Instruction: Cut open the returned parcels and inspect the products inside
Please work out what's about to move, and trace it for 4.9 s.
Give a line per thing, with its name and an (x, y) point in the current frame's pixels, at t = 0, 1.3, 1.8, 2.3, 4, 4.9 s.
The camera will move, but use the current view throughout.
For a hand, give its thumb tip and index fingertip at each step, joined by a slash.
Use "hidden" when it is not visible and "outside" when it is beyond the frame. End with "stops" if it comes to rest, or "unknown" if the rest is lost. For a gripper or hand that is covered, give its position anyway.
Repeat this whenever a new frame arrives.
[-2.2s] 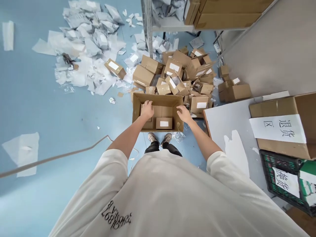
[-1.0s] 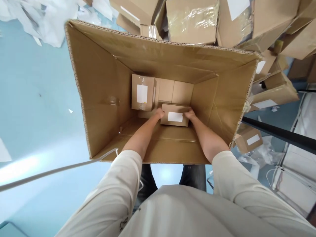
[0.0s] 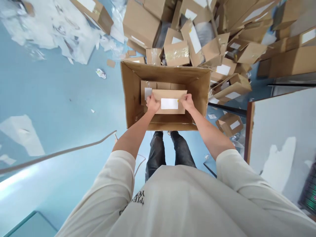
oblong cardboard parcel with white label: (169, 102) (283, 145) (277, 148) (294, 176) stops
squarish cardboard parcel with white labels: (148, 92) (148, 92) (148, 92) (148, 92) (153, 95) (186, 93)
left hand: (159, 102)/(154, 93) (304, 137)/outside (289, 146)/(295, 136) (234, 109)/(235, 96) (153, 104)/(146, 97) (175, 112)/(175, 87)
right hand: (180, 101)/(183, 97) (309, 166)/(311, 164) (293, 167)/(296, 159) (266, 130)/(264, 121) unknown

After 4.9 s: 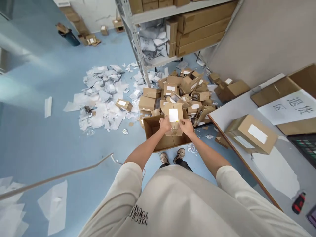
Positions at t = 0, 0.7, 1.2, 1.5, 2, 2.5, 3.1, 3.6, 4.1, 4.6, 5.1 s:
oblong cardboard parcel with white label: (252, 135) (252, 135) (252, 135) (252, 135) (252, 135) (252, 135) (272, 143) (280, 156) (275, 158) (284, 160) (288, 159)
squarish cardboard parcel with white labels: (173, 118) (229, 112) (255, 122) (253, 116) (244, 111) (240, 106) (239, 104) stops
left hand: (172, 127)/(168, 117) (221, 118)/(224, 109) (244, 124)/(247, 119) (245, 119)/(245, 116) (237, 107)/(237, 102) (232, 103)/(235, 99) (261, 133)/(264, 129) (272, 145)/(273, 139) (278, 142)/(273, 135) (291, 140)/(283, 134) (277, 148)/(280, 142)
right hand: (181, 124)/(179, 122) (236, 123)/(233, 119) (259, 132)/(255, 129) (257, 126)/(255, 122) (242, 123)/(245, 118) (240, 118)/(241, 113) (283, 155)/(287, 153) (294, 173)/(297, 171) (299, 172)/(301, 171) outside/(315, 172) (304, 176)/(307, 176)

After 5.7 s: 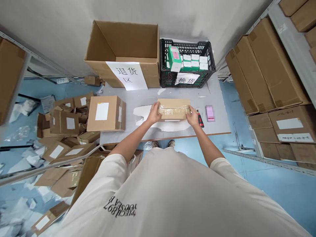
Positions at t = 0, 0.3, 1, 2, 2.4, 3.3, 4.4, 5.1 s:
oblong cardboard parcel with white label: (174, 109) (173, 108) (172, 116) (174, 103) (173, 107) (154, 105) (181, 106) (161, 108)
left hand: (162, 115)/(161, 102) (163, 110)/(158, 94) (160, 114)/(158, 108) (159, 110)/(158, 104) (161, 114)/(164, 112) (150, 106)/(147, 104) (169, 108)/(171, 106) (149, 111)/(149, 104)
right hand: (185, 112)/(187, 105) (186, 112)/(189, 101) (184, 115)/(185, 114) (186, 109)/(189, 107) (185, 111)/(188, 108) (159, 108)/(164, 104) (191, 105)/(191, 100) (172, 113)/(173, 110)

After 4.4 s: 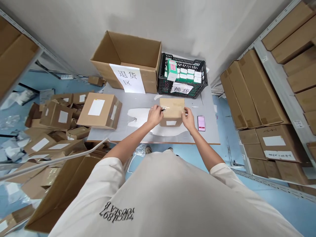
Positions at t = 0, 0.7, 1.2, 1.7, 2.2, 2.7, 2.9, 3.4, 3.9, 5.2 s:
oblong cardboard parcel with white label: (172, 111) (154, 111) (160, 114) (162, 114) stops
red and black utility knife: (191, 128) (191, 128) (191, 128) (190, 125) (190, 125) (195, 116) (183, 109) (160, 112) (158, 111) (174, 113)
left hand: (161, 112)/(163, 111) (141, 112)/(143, 107) (144, 118)/(148, 113) (156, 121)/(158, 118) (154, 122)/(158, 118) (155, 122)/(158, 118) (153, 121)/(157, 119) (150, 123)/(155, 119) stops
right hand: (181, 112)/(183, 107) (163, 117)/(165, 115) (171, 121)/(172, 116) (189, 125)/(189, 123) (189, 129)/(190, 127) (195, 117)/(194, 117) (182, 110)/(182, 110) (160, 112)/(159, 112) (160, 112)/(158, 112) (174, 114)/(175, 115)

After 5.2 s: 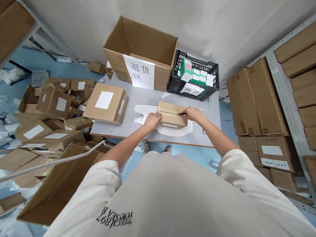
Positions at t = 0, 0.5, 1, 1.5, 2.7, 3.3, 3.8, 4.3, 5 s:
red and black utility knife: (184, 114) (199, 117) (198, 118) (194, 118) (193, 122) (194, 121) (202, 115) (185, 109) (182, 117)
left hand: (158, 121)/(163, 118) (163, 120)/(166, 116) (173, 123)/(176, 116) (173, 124)/(176, 115) (174, 113)/(177, 106) (175, 114)/(177, 107) (174, 115)/(177, 108) (172, 124)/(174, 115) (162, 120)/(162, 118)
right hand: (184, 115)/(183, 116) (200, 118)/(198, 118) (197, 119)/(195, 119) (192, 120)/(193, 122) (192, 124)/(191, 120) (193, 123)/(192, 118) (199, 116)/(198, 113) (183, 112)/(182, 109) (182, 120)/(182, 119)

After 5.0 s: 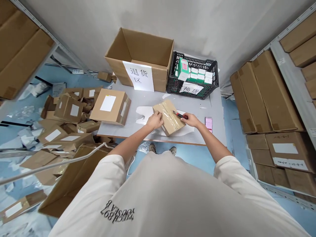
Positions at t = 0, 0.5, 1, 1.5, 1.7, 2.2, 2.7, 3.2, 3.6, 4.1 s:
red and black utility knife: (181, 116) (184, 110) (189, 110) (189, 114) (186, 116) (190, 117) (187, 114) (192, 122) (190, 116) (189, 116)
left hand: (162, 119)/(162, 117) (166, 115)/(166, 111) (183, 119)/(174, 108) (166, 126)/(176, 114) (169, 124)/(176, 113) (174, 124)/(176, 116) (173, 125)/(176, 115) (174, 124)/(177, 115) (172, 112)/(174, 104) (174, 112)/(175, 104)
right hand: (181, 119)/(182, 117) (183, 113)/(185, 113) (188, 114)/(190, 114) (186, 114)/(188, 115) (183, 115)/(185, 117) (190, 117)/(192, 118) (188, 115)/(187, 114) (188, 120)/(190, 122) (192, 116)/(190, 117) (190, 118)/(188, 114)

